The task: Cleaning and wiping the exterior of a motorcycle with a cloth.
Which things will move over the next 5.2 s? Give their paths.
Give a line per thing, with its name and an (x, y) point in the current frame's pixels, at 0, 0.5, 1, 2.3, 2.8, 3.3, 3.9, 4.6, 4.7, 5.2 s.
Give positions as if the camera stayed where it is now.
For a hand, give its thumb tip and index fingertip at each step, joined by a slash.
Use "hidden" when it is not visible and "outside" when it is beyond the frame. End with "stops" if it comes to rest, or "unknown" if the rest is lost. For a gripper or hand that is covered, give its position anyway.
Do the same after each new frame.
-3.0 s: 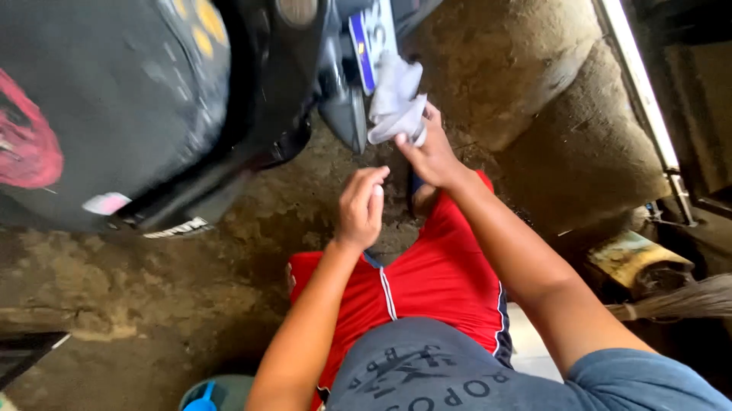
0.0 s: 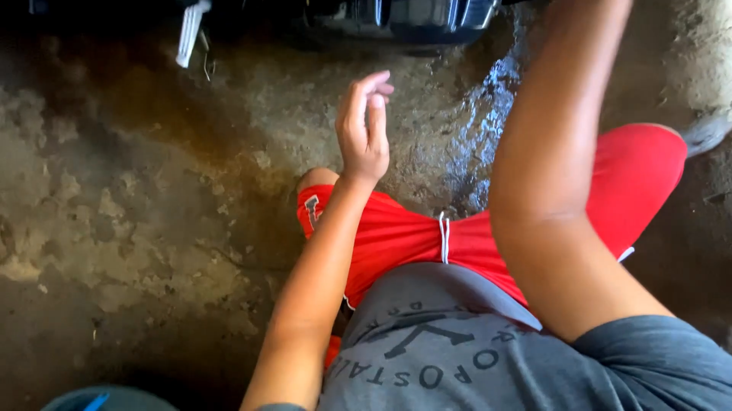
white cleaning cloth: hidden hidden hidden outside outside outside outside outside outside (369, 33)
left hand: (376, 94)/(385, 75) (402, 86)/(411, 62) (438, 65)/(441, 21) (424, 75)/(431, 32) (411, 80)/(418, 39) (421, 83)/(427, 45) (396, 85)/(401, 50) (348, 89)/(348, 58) (350, 89)/(351, 59) (333, 108)/(328, 94)

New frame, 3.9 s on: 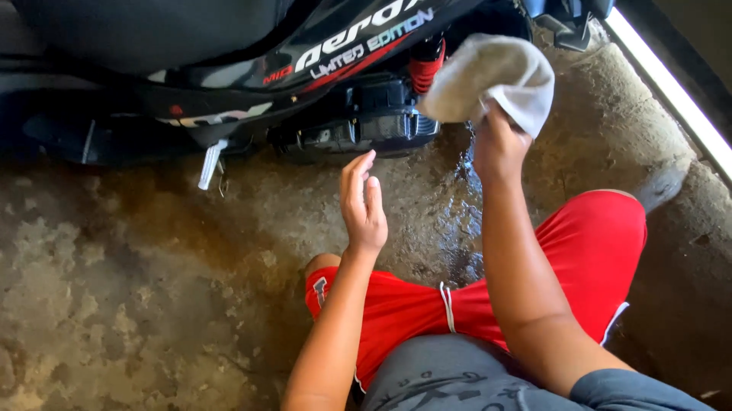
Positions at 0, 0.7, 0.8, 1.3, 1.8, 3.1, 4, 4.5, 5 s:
white cleaning cloth: (494, 78) (456, 55) (428, 60) (352, 143) (361, 181) (383, 115) (390, 114) (352, 123) (354, 116)
left hand: (372, 178)/(373, 154) (337, 186)/(335, 164) (338, 186)/(337, 164) (328, 201)/(323, 191) (325, 189)/(345, 178) (406, 128)/(392, 104) (388, 80)/(382, 75) (344, 90)/(341, 105) (402, 87)/(395, 78)
right hand: (483, 100)/(502, 77) (400, 83)/(397, 72) (372, 88)/(379, 68) (345, 177)/(342, 163) (372, 223)/(367, 188) (437, 164)/(433, 139) (429, 156)/(426, 131) (411, 158)/(405, 134) (405, 150)/(401, 126)

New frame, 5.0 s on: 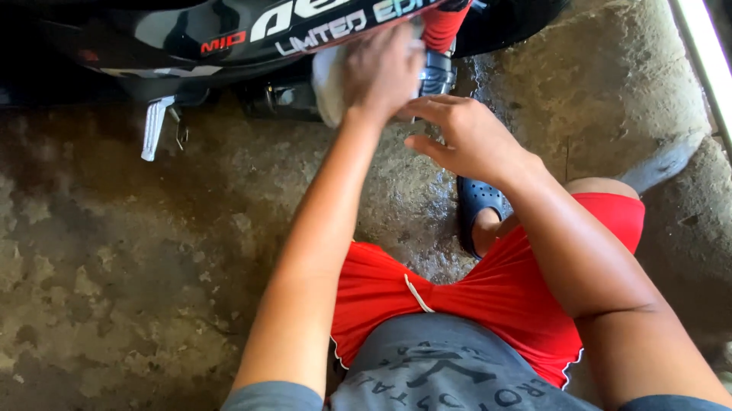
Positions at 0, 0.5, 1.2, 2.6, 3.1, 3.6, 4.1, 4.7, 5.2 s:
white cleaning cloth: (343, 78) (347, 93) (372, 69) (312, 77) (372, 74) (386, 74) (290, 86) (271, 111) (280, 103)
left hand: (409, 42)/(400, 27) (341, 63)/(332, 48) (428, 75)/(424, 50) (348, 106)/(338, 76) (434, 96)/(437, 60) (443, 103)/(452, 82) (323, 98)/(303, 69) (288, 99)/(265, 87) (302, 94)/(284, 82)
right hand: (410, 145)/(406, 110) (428, 145)/(430, 112) (442, 139)/(444, 106) (427, 148)/(423, 110) (441, 112)/(444, 87) (440, 105)/(444, 88) (415, 152)/(413, 113) (346, 165)/(335, 146) (366, 164)/(350, 150)

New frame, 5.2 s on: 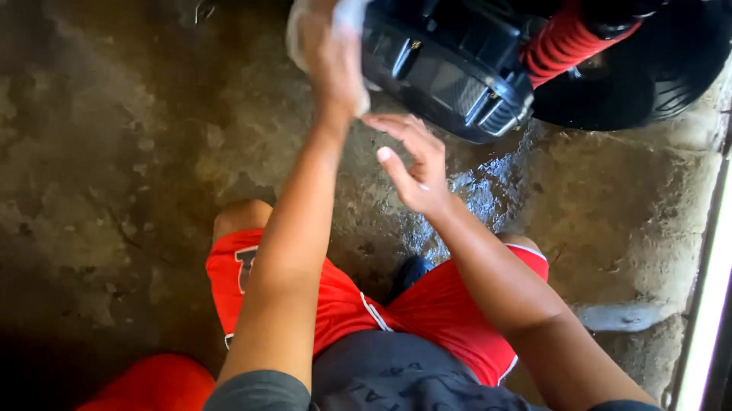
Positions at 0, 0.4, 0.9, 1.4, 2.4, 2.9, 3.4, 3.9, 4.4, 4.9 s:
white cleaning cloth: (326, 34) (400, 40) (414, 55) (366, 55) (364, 84) (361, 72) (369, 103) (411, 120) (438, 146) (436, 149)
left hand: (355, 40)/(343, 15) (434, 69)/(445, 29) (454, 89)/(462, 53) (422, 62)/(414, 37) (349, 58)/(329, 35) (399, 86)/(377, 53) (330, 58)/(322, 47) (402, 119)/(400, 106) (392, 121)/(413, 108) (392, 118)/(416, 105)
right hand: (383, 151)/(374, 125) (431, 147)/(424, 120) (486, 144)/(473, 119) (507, 137)/(493, 114) (472, 131)/(458, 109) (470, 131)/(456, 109) (494, 131)/(476, 106) (575, 129)/(548, 98) (614, 140)/(583, 112) (617, 140)/(580, 116)

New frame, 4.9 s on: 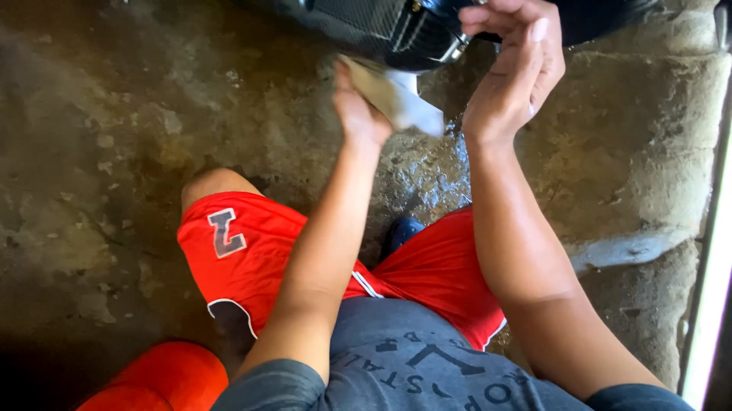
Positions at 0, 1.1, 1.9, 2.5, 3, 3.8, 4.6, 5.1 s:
white cleaning cloth: (391, 94) (363, 76) (351, 95) (325, 58) (336, 73) (510, 113) (471, 35) (483, 20)
left hand: (335, 66)/(361, 48) (323, 65)/(347, 44) (323, 94)/(349, 68) (317, 58)/(335, 43) (323, 75)/(330, 59) (463, 139)/(510, 98) (423, 140)/(444, 117) (420, 147)/(436, 128)
right hand: (545, 27)/(504, 7) (511, 27)/(460, 15) (519, 12)/outside outside outside (515, 108)/(490, 78) (470, 43)/(476, 44) (456, 20)/(488, 15)

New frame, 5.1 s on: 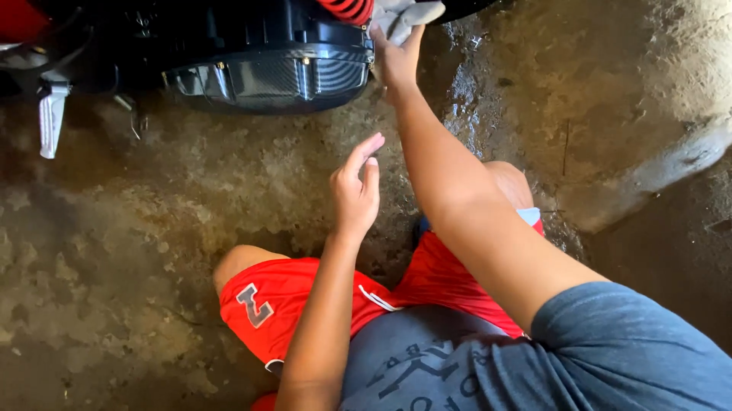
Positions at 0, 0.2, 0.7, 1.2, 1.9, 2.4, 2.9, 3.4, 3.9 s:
white cleaning cloth: (404, 17) (399, 24) (408, 17) (390, 24) (411, 30) (397, 55) (374, 81) (426, 25) (379, 69)
left hand: (372, 159)/(379, 137) (371, 157)/(377, 134) (370, 150)/(375, 129) (376, 148)/(384, 124) (363, 155)/(368, 134) (367, 155)/(372, 133) (360, 150)/(365, 132) (351, 150)/(357, 131) (366, 150)/(374, 133)
right hand: (378, 30)/(408, 10) (391, 30)/(407, 25) (397, 17)/(410, 11) (370, 66)/(382, 31) (425, 17)/(405, 10) (412, 46)/(390, 51) (363, 80)/(368, 84) (407, 22)/(407, 28) (361, 96)/(367, 86)

